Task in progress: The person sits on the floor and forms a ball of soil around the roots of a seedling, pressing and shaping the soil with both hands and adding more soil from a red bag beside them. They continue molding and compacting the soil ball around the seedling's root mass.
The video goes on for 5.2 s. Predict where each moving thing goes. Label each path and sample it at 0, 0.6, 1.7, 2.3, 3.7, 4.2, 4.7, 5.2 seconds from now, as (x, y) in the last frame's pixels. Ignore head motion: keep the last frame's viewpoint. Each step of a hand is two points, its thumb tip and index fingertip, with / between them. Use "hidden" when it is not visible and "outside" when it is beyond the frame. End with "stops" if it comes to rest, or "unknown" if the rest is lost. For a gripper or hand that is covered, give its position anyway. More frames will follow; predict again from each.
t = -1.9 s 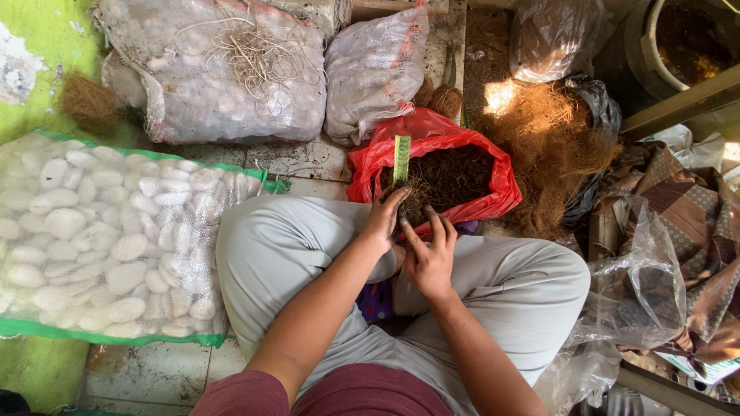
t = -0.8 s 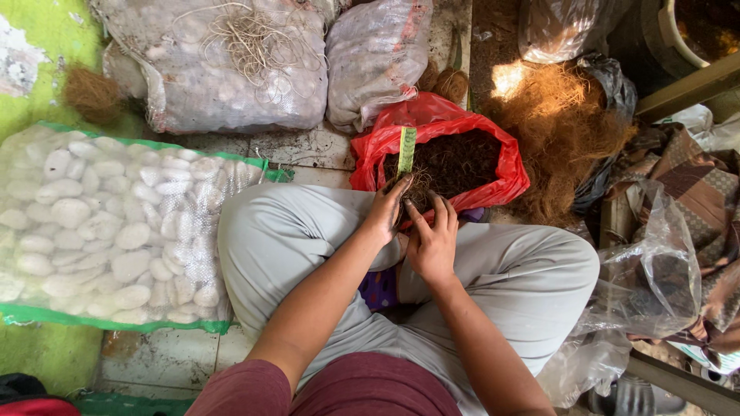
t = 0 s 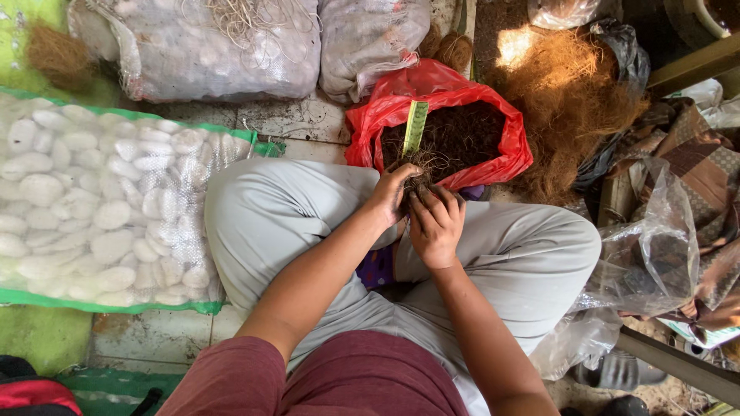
snake plant seedling with soil root ball: (419, 166) (416, 163) (411, 160) (412, 164) (405, 160) (414, 160) stops
right hand: (413, 205)/(413, 193) (412, 199)/(415, 186) (411, 199)/(414, 184) (413, 200)/(423, 180) (416, 200)/(425, 180) (414, 197)/(457, 170) (410, 199)/(414, 179) (408, 200)/(412, 181)

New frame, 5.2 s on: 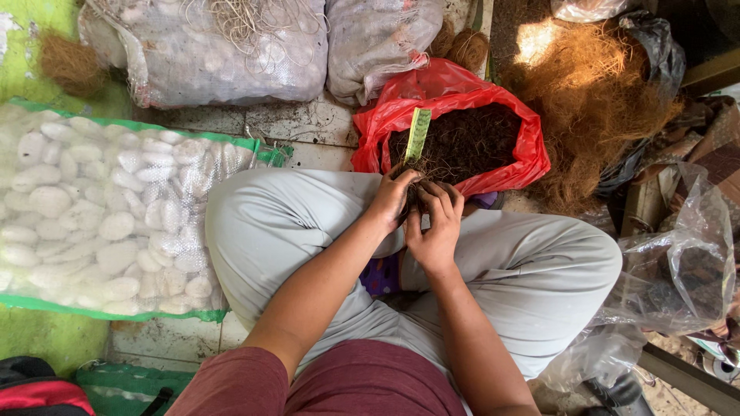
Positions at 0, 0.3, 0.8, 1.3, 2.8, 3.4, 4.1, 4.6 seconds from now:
left hand: (416, 173)/(418, 172) (414, 169)/(417, 168) (424, 167)/(428, 163) (419, 164)/(423, 160) (432, 170)/(433, 162) (419, 170)/(422, 166) (416, 162)/(420, 163) (427, 173)/(433, 170)
right hand: (415, 208)/(419, 189) (419, 211)/(419, 191) (414, 213)/(428, 187) (418, 212)/(429, 190) (431, 216)/(440, 184) (422, 216)/(432, 184) (417, 207)/(422, 183) (422, 210)/(431, 186)

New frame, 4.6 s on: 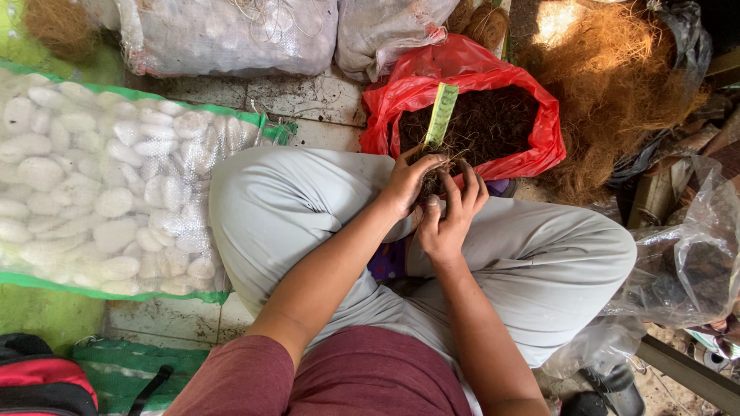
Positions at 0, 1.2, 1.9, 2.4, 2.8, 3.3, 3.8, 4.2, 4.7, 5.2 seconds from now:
left hand: (436, 157)/(442, 154) (441, 150)/(448, 149) (433, 153)/(441, 150) (436, 152)/(442, 152) (438, 151)/(445, 153) (431, 148)/(437, 147) (424, 139)/(434, 138) (430, 139)/(439, 140) (428, 144)/(435, 140) (424, 141)/(433, 142)
right hand: (431, 195)/(441, 171) (442, 198)/(457, 167) (438, 193)/(451, 168) (428, 192)/(447, 168) (438, 192)/(451, 168) (435, 192)/(448, 170) (426, 193)/(441, 165) (424, 196)/(436, 170) (435, 199)/(438, 178) (431, 192)/(437, 172)

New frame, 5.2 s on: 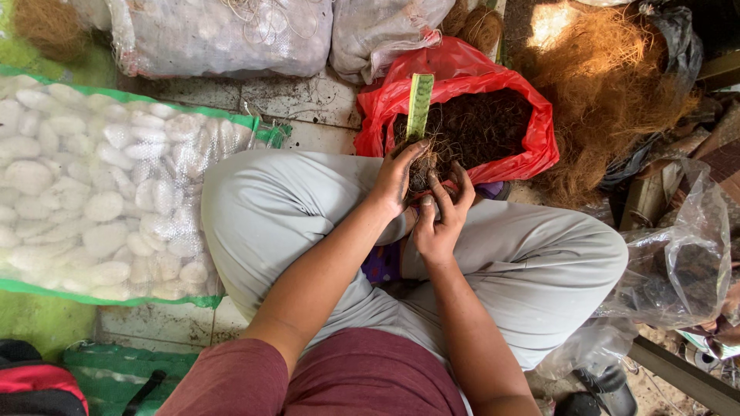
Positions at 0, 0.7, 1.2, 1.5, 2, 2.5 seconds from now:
left hand: (419, 144)/(428, 144) (436, 149)/(439, 145) (431, 146)/(434, 146) (415, 138)/(425, 136) (419, 139)/(431, 137) (431, 140)/(438, 139)

